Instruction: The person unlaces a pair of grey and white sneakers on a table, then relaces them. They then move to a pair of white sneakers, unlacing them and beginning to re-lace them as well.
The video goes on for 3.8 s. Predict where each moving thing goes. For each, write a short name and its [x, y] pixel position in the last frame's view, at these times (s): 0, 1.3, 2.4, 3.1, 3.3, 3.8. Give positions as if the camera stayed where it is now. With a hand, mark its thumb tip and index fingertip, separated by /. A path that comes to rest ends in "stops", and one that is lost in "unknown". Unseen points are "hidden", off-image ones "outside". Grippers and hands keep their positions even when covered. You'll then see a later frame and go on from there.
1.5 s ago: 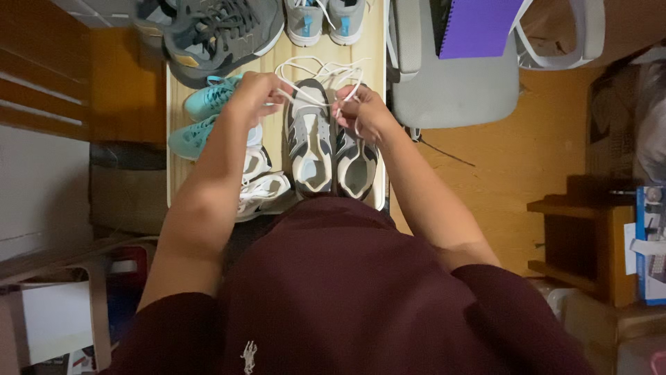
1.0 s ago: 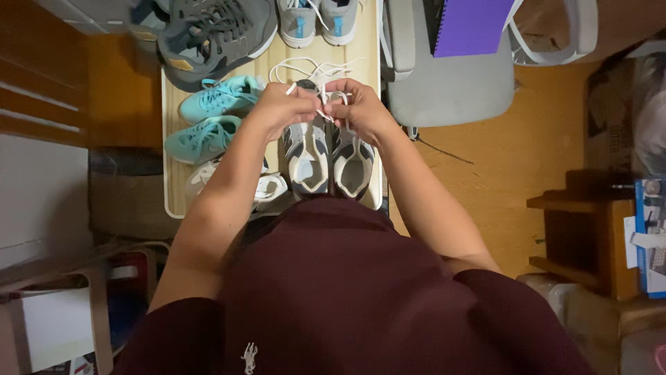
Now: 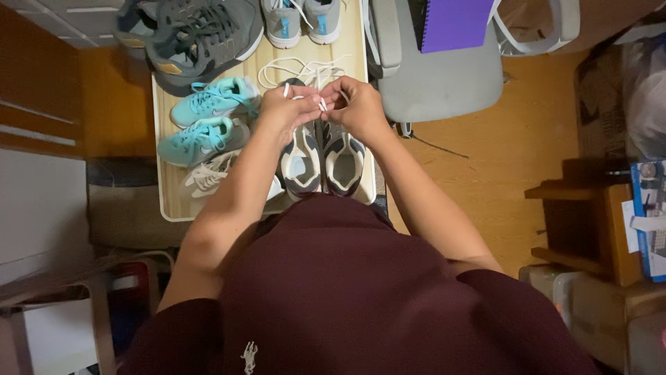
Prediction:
cream shoelace: [321, 102] [292, 66] [298, 19] [318, 62] [315, 68] [295, 55]
left hand: [315, 96]/[314, 91] [158, 65]/[157, 52] [308, 51]/outside [284, 70]/[285, 65] [285, 84]/[285, 71] [254, 83]/[258, 59]
right hand: [326, 114]/[325, 97] [420, 60]/[416, 56] [303, 42]/[303, 35] [354, 70]/[356, 68] [347, 82]/[351, 77] [339, 93]/[335, 78]

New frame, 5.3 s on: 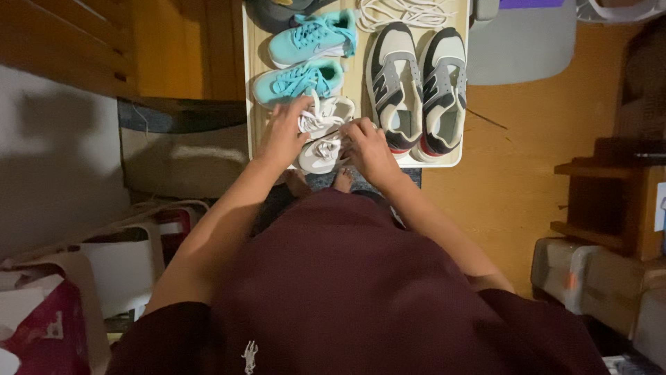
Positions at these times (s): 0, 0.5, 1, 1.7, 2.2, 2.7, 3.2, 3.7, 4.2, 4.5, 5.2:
small white sneaker: [326, 152] [341, 149] [337, 142] [328, 131] [339, 132] [341, 136] [329, 149] [341, 138] [330, 137] stops
white shoelace: [326, 149] [349, 139] [347, 123] [307, 95] [342, 118] [342, 128] [337, 129] [363, 115] [343, 133] [332, 142] [328, 138]
left hand: [309, 135]/[308, 101] [337, 146]/[336, 140] [324, 108]/[320, 106] [249, 69]/[243, 64] [330, 138]/[325, 119] [327, 124]/[332, 118] [326, 136]/[339, 117] [325, 136]/[338, 119] [321, 155]/[316, 122] [319, 163]/[313, 128] [316, 160]/[313, 130]
right hand: [349, 153]/[344, 131] [360, 140]/[356, 129] [350, 132]/[349, 122] [338, 125]/[343, 111] [339, 97]/[341, 98] [367, 96]/[374, 82] [332, 134]/[337, 127] [363, 99]/[362, 99] [345, 127]/[348, 122] [336, 130]/[328, 122] [337, 131]/[335, 123]

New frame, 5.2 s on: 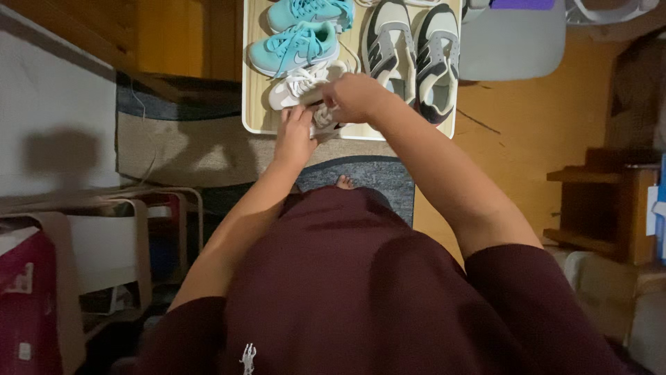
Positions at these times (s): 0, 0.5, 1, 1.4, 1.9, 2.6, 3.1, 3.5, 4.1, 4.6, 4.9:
white shoelace: [326, 112] [330, 107] [331, 100] [335, 93] [335, 88] [331, 105] [331, 104] [335, 100] [346, 86] [324, 109] [343, 102]
right hand: [337, 112]/[334, 104] [342, 104]/[342, 106] [340, 83]/[340, 91] [352, 67]/[358, 70] [362, 68]/[362, 56] [340, 108]/[341, 107] [341, 103]/[347, 103] [364, 89]/[362, 94] [385, 60]/[382, 64] [334, 101]/[321, 96] [379, 90]/[374, 81]

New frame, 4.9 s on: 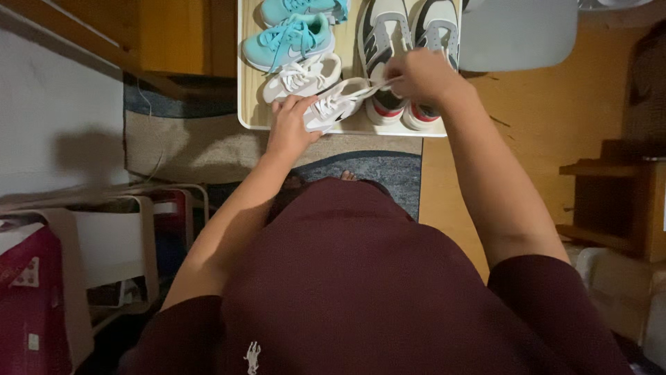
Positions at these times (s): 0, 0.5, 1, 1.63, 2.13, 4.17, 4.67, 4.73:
white shoelace: [352, 96] [330, 104] [329, 106] [335, 100] [336, 86] hidden [344, 91] [344, 89]
right hand: [388, 83]/[383, 74] [337, 101]/[336, 97] [337, 109]/[340, 103] [350, 100]/[361, 96] [347, 8]/[355, 14] unknown

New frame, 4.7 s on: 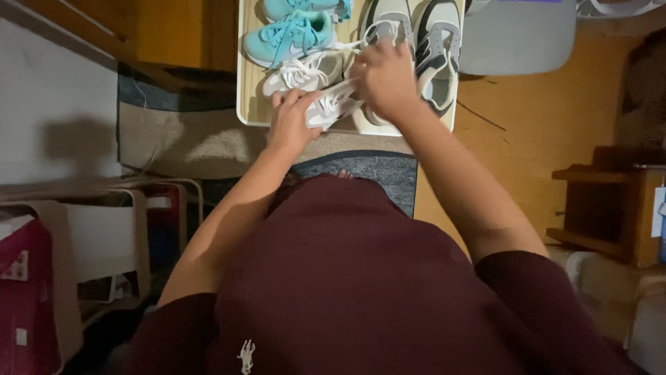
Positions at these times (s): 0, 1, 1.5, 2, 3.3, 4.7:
white shoelace: [343, 90] [340, 96] [338, 92] hidden [344, 103] [334, 72]
right hand: [358, 81]/[357, 76] [363, 103]/[373, 89] [353, 72]/[362, 78] unknown

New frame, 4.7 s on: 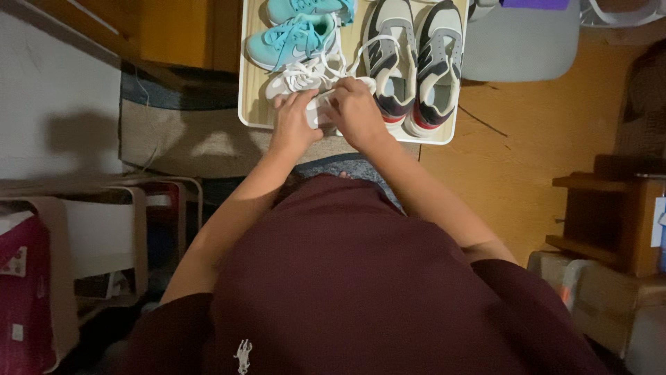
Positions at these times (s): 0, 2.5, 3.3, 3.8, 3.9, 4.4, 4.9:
white shoelace: [338, 73] [280, 34] [301, 67] [319, 72] [318, 95] [325, 112] [325, 112]
left hand: [321, 131]/[316, 91] [273, 20]/[282, 18] [284, 36]/[296, 30] [297, 89]/[301, 67] [300, 88]/[304, 69] [307, 67]/[308, 60] [302, 81]/[307, 65]

